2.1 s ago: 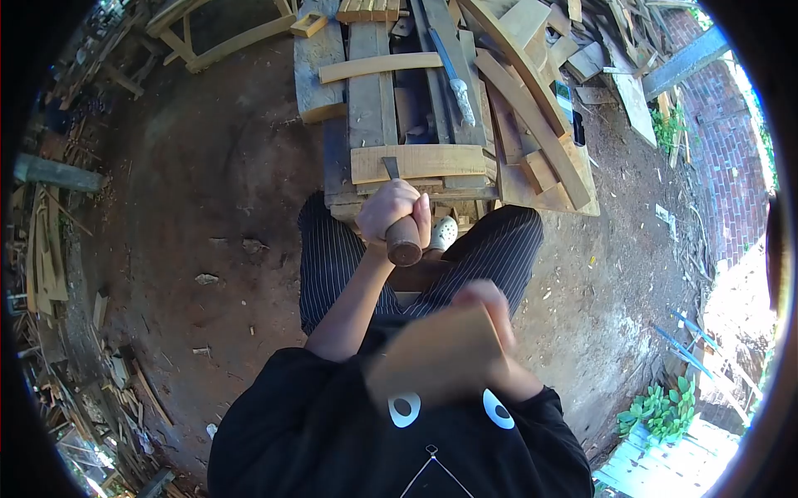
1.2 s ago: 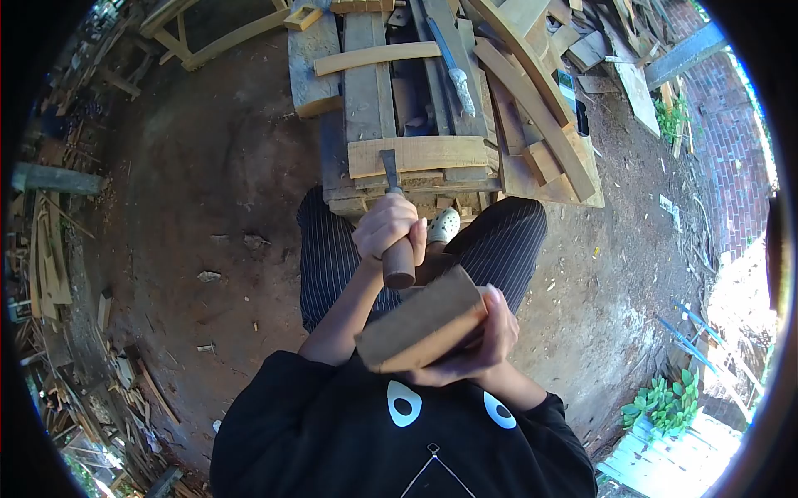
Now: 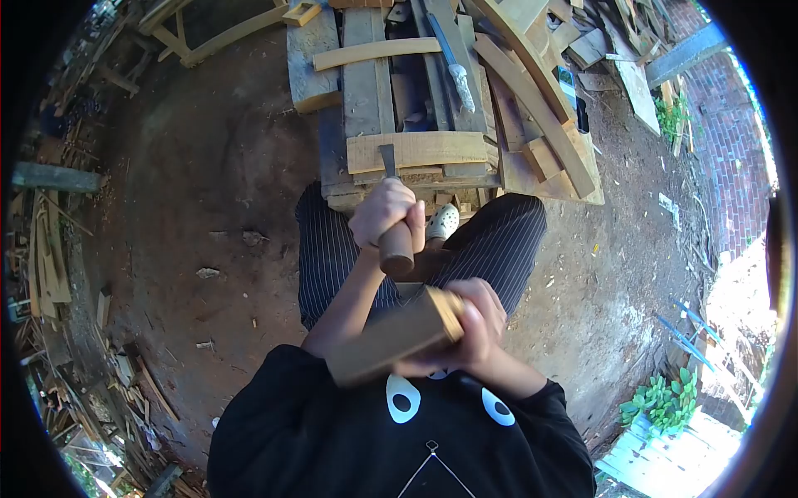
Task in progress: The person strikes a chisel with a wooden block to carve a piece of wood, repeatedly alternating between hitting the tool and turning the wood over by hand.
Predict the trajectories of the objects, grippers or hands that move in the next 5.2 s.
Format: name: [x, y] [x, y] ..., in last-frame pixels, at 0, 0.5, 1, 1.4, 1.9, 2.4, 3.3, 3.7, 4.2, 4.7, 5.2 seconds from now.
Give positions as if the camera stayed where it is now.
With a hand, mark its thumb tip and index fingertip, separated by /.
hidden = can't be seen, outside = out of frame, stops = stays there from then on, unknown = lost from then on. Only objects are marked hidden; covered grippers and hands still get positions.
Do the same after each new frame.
chisel with wooden handle: [393, 218] [376, 215] [399, 214] [394, 210] [367, 209] [385, 209] [387, 187] [391, 216] [394, 220] [389, 209] [389, 208]
wooden mallet block: [394, 337] [420, 325] [422, 329] [443, 331] [448, 351] [427, 313] [407, 266] [433, 340] [412, 324] [386, 287] [395, 284]
left hand: [420, 196]/[413, 212] [403, 194]/[401, 207] [427, 192]/[416, 209] [421, 180]/[412, 203] [388, 182]/[383, 198] [413, 184]/[408, 201] [422, 181]/[409, 200] [423, 196]/[410, 216] [426, 203]/[413, 219] [422, 205]/[411, 216] [423, 197]/[412, 213]
right hand: [393, 352]/[441, 296] [389, 365]/[490, 295] [391, 356]/[484, 289] [392, 308]/[461, 229] [446, 336]/[510, 306] [399, 340]/[486, 273] [385, 275]/[475, 226] [388, 341]/[489, 296] [389, 343]/[457, 280] [381, 314]/[432, 264] [385, 311]/[440, 253]

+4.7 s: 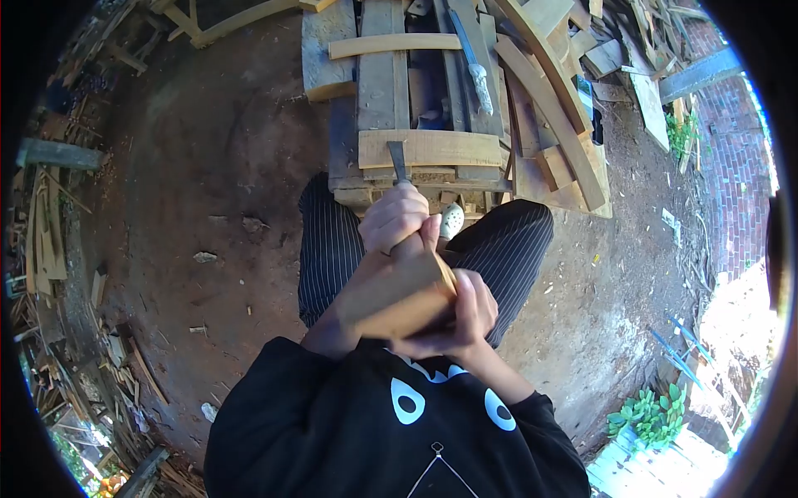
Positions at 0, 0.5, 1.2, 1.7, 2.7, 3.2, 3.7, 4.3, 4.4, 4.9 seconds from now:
chisel with wooden handle: [404, 212] [405, 210] [402, 217] [402, 223] [391, 221] [379, 220] [380, 214] [337, 198] [310, 174] [350, 170]
wooden mallet block: [398, 295] [406, 292] [423, 291] [420, 316] [410, 371] [369, 335] [362, 300] [353, 329] [365, 326] [395, 301]
left hand: [439, 210]/[426, 221] [442, 202]/[429, 218] [438, 216]/[428, 227] [435, 213]/[423, 225] [427, 210]/[413, 219] [411, 210]/[403, 211] [411, 212]/[399, 217] [362, 183]/[360, 187] [319, 160]/[319, 163] [366, 148]/[363, 155]
right hand: [389, 322]/[448, 275] [393, 318]/[456, 264] [395, 321]/[460, 262] [396, 328]/[450, 270] [384, 348]/[434, 287] [375, 355]/[408, 295] [368, 344]/[400, 280] [369, 352]/[385, 289] [371, 355]/[401, 286] [388, 341]/[439, 261]

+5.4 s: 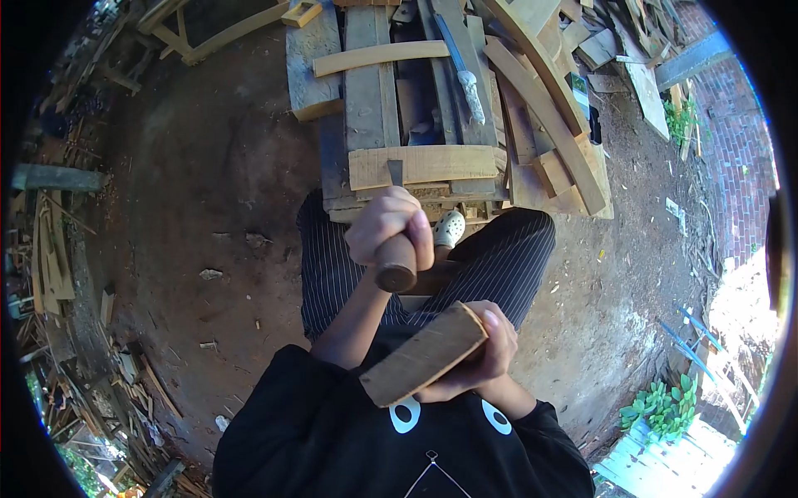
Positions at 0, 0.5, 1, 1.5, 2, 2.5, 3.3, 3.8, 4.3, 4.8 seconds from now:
chisel with wooden handle: [395, 237] [410, 228] [418, 230] [426, 217] [429, 219] [433, 226] [432, 234] [424, 240] [409, 239] [418, 241]
wooden mallet block: [424, 355] [460, 368] [466, 366] [460, 290] [455, 295] [475, 300] [470, 314] [509, 326] [449, 313] [490, 376]
left hand: [417, 209]/[414, 219] [446, 210]/[435, 220] [451, 212]/[444, 221] [466, 201]/[453, 219] [470, 208]/[455, 224] [472, 215]/[457, 228] [468, 221]/[453, 240] [456, 222]/[441, 240] [438, 220]/[425, 236] [448, 224]/[433, 243]
right hand: [400, 377]/[480, 316] [436, 343]/[478, 312] [465, 325]/[514, 306] [418, 338]/[518, 265] [420, 329]/[503, 271] [447, 324]/[503, 281] [439, 339]/[495, 304] [441, 353]/[532, 307] [425, 331]/[473, 270] [454, 360]/[492, 310]

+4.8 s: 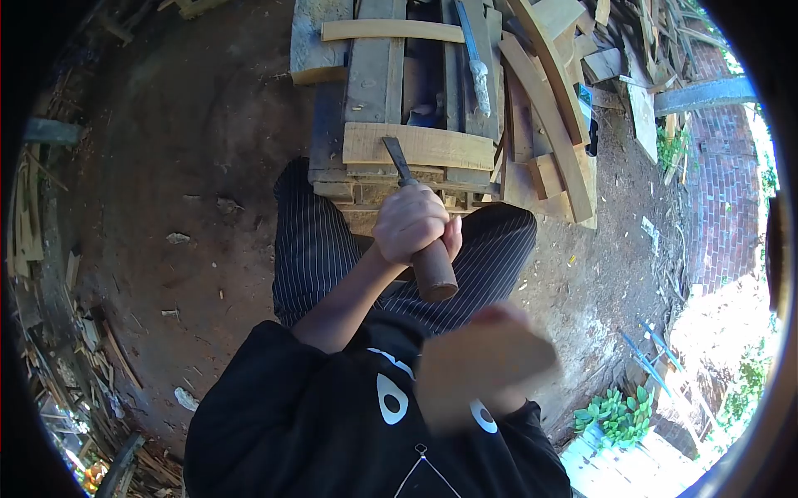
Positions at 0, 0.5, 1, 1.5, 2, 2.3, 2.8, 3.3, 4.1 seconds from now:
chisel with wooden handle: [420, 227] [422, 228] [420, 231] [417, 232] [407, 230] [403, 228] [402, 230] [409, 234] [403, 228]
wooden mallet block: [483, 375] [483, 400] [459, 378] [444, 342] [427, 316] [409, 316] [416, 317] [463, 382] [424, 322]
left hand: [454, 214]/[437, 232] [455, 214]/[439, 228] [455, 221]/[437, 234] [453, 224]/[438, 236] [449, 229]/[431, 238] [450, 229]/[432, 236] [442, 228]/[426, 236] [446, 224]/[432, 236] [443, 215]/[425, 232]
right hand: [447, 356]/[488, 307] [440, 354]/[487, 305] [420, 364]/[478, 297] [438, 347]/[485, 308] [397, 331]/[475, 294] [410, 320]/[453, 296] [388, 342]/[456, 285] [395, 338]/[477, 293] [391, 357]/[477, 295]

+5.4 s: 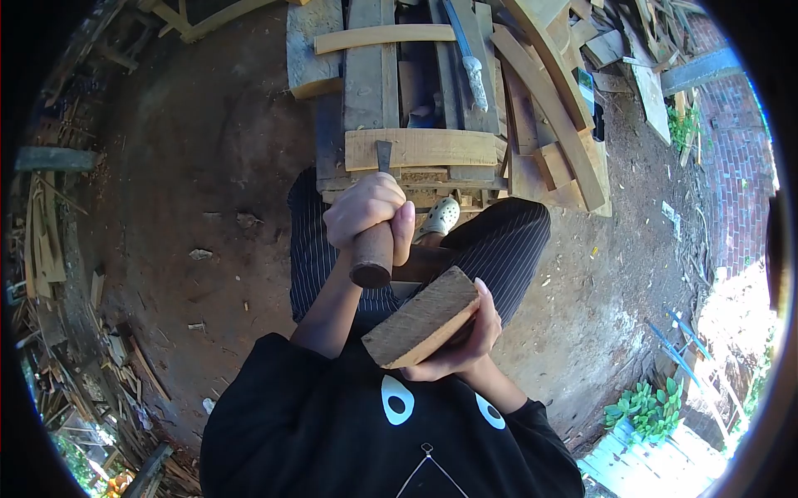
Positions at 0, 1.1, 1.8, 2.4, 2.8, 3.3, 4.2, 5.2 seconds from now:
chisel with wooden handle: [375, 223] [384, 181] [373, 219] [371, 223] [369, 226] [370, 237] [376, 235] [374, 232]
wooden mallet block: [423, 320] [359, 294] [347, 359] [360, 276] [359, 374] [355, 374] [360, 319] [365, 318]
left hand: [410, 197]/[401, 215] [412, 190]/[394, 212] [400, 201]/[394, 204] [406, 185]/[394, 205] [399, 196]/[385, 215] [394, 217]/[384, 232] [400, 237]/[391, 244] [399, 219]/[394, 229]
right hand: [392, 356]/[468, 282] [381, 337]/[409, 273] [361, 370]/[432, 317] [380, 326]/[385, 239] [368, 361]/[364, 364] [373, 377]/[358, 353] [381, 342]/[371, 297] [381, 330]/[368, 304]

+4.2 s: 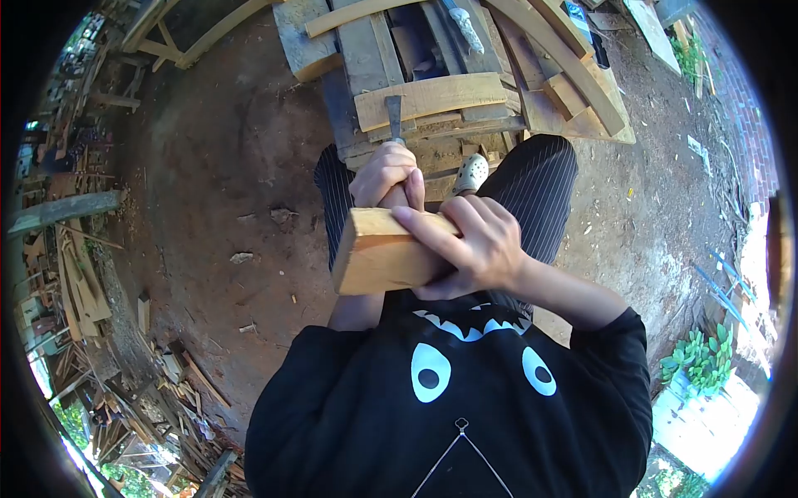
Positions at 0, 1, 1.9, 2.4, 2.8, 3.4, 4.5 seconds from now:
chisel with wooden handle: [394, 168] [392, 164] [341, 56] [362, 137] [371, 134] [429, 103] [422, 117]
wooden mallet block: [390, 250] [392, 239] [467, 218] [460, 212] [461, 205] [522, 132] [515, 144]
left hand: [418, 166]/[411, 175] [413, 148]/[410, 159] [370, 18]/[359, 41] [379, 105]/[378, 119] [391, 106]/[388, 117] [442, 63]/[435, 81] [452, 94]/[428, 104]
right hand: [417, 277]/[396, 220] [412, 255]/[390, 220] [467, 274]/[497, 173] [464, 261]/[488, 166] [465, 252]/[488, 160] [491, 228]/[588, 77] [475, 209]/[532, 103]

